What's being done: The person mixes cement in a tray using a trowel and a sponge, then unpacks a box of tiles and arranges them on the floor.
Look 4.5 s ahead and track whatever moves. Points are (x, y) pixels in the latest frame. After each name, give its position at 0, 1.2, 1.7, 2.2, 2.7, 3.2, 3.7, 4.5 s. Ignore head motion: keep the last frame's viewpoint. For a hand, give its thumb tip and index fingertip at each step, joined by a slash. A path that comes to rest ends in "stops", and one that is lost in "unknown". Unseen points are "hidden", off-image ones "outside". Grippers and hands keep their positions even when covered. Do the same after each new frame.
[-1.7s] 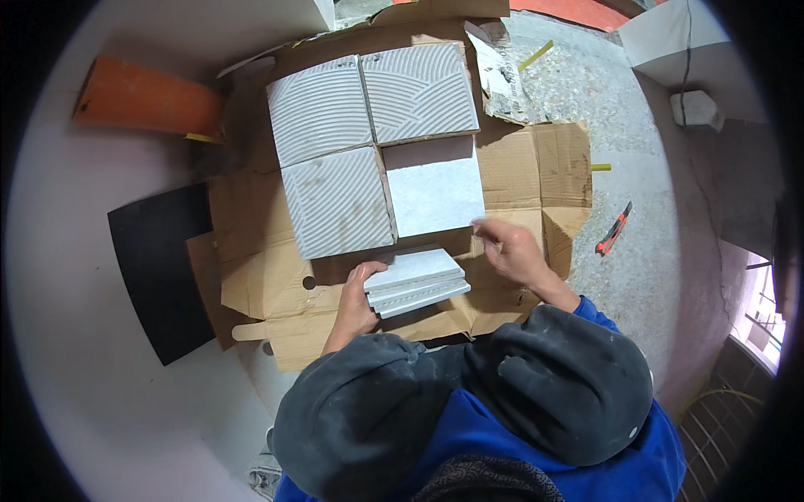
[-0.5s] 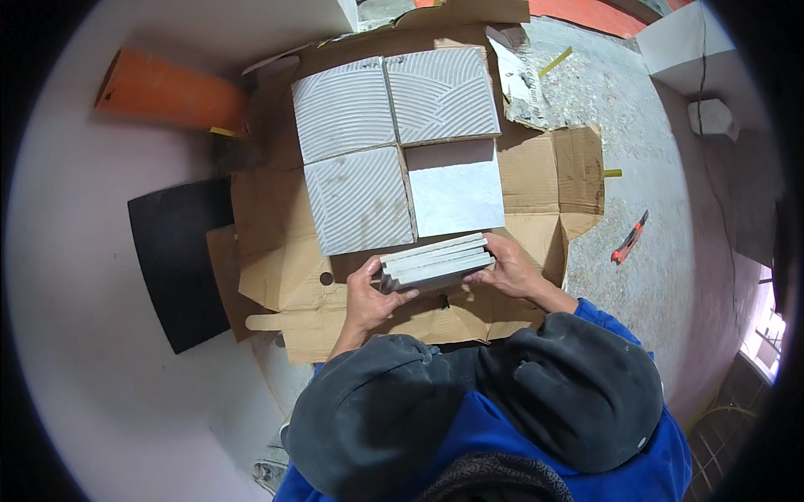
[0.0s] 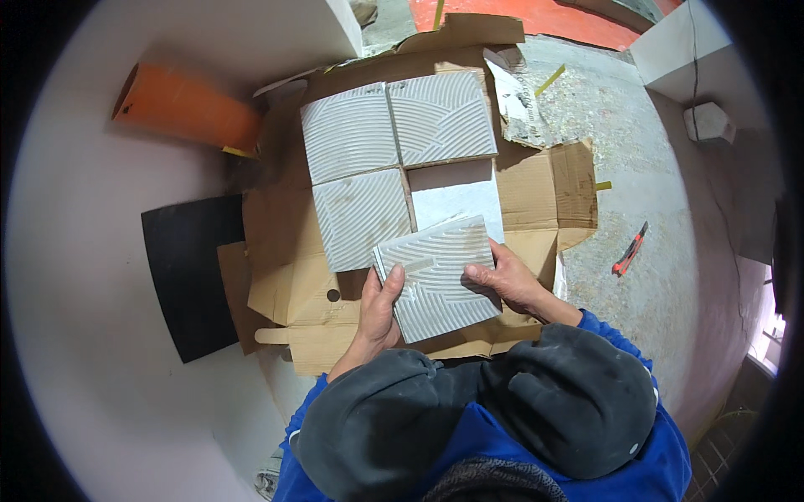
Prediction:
stack of ridged grey tiles: (438, 277) (454, 262) (473, 276) (484, 277) (481, 281) (476, 282) (467, 295) (414, 311)
left hand: (398, 265)/(403, 248) (394, 276)/(389, 249) (438, 291)/(435, 259) (469, 295)/(467, 256) (468, 293)/(468, 257) (465, 307)/(444, 252) (448, 309)/(451, 268) (382, 326)/(391, 283)
right hand: (466, 268)/(461, 242) (529, 240)/(504, 234) (526, 248)/(498, 237) (525, 242)/(496, 225) (516, 259)/(492, 230) (501, 270)/(502, 232) (522, 290)/(496, 246) (474, 199)/(495, 180)

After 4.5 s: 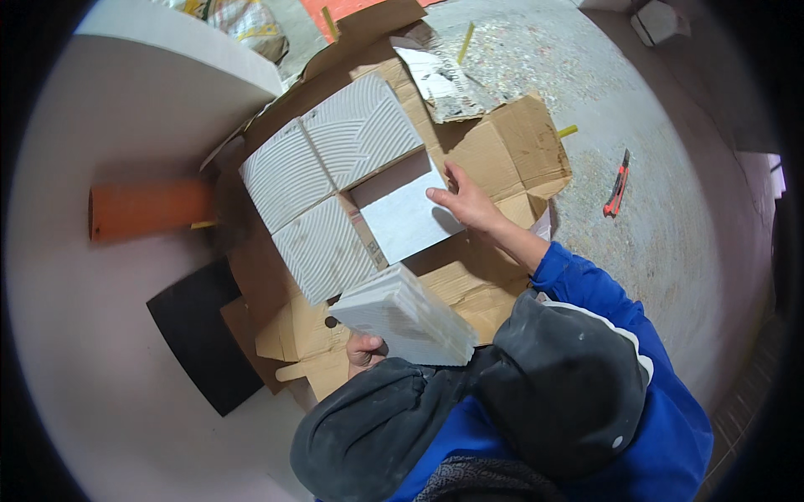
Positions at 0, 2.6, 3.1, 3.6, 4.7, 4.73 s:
stack of ridged grey tiles: (402, 319) hidden hidden (376, 315) (445, 247) (445, 247)
stack of smooth white tiles: (407, 207) (409, 209) (409, 212) (428, 224) (506, 216) (507, 215)
right hand: (428, 193)/(449, 163) (425, 188)/(434, 170) (424, 206)/(429, 181) (449, 212)/(443, 182) (498, 192)/(480, 191) (498, 190)/(479, 190)

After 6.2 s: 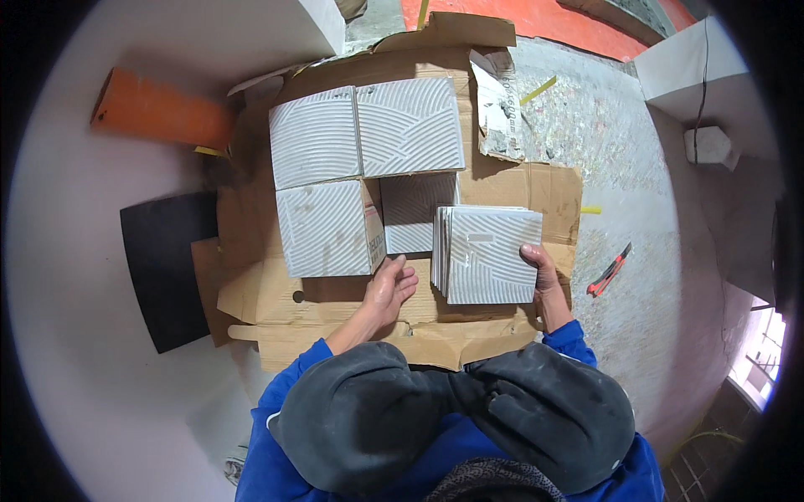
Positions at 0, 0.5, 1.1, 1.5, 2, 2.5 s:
stack of ridged grey tiles: (490, 255) (476, 228) (453, 227) (423, 230) (413, 231) (413, 231)
left hand: (401, 257)/(402, 260) (394, 260)/(397, 259) (402, 272)/(403, 258) (376, 266)/(393, 262) (351, 272)/(368, 263) (373, 323)/(387, 316)
right hand: (524, 250)/(507, 228) (512, 219)/(498, 200) (487, 218)/(476, 205) (474, 203)/(462, 193) (472, 197)/(451, 172) (450, 193)/(443, 172)

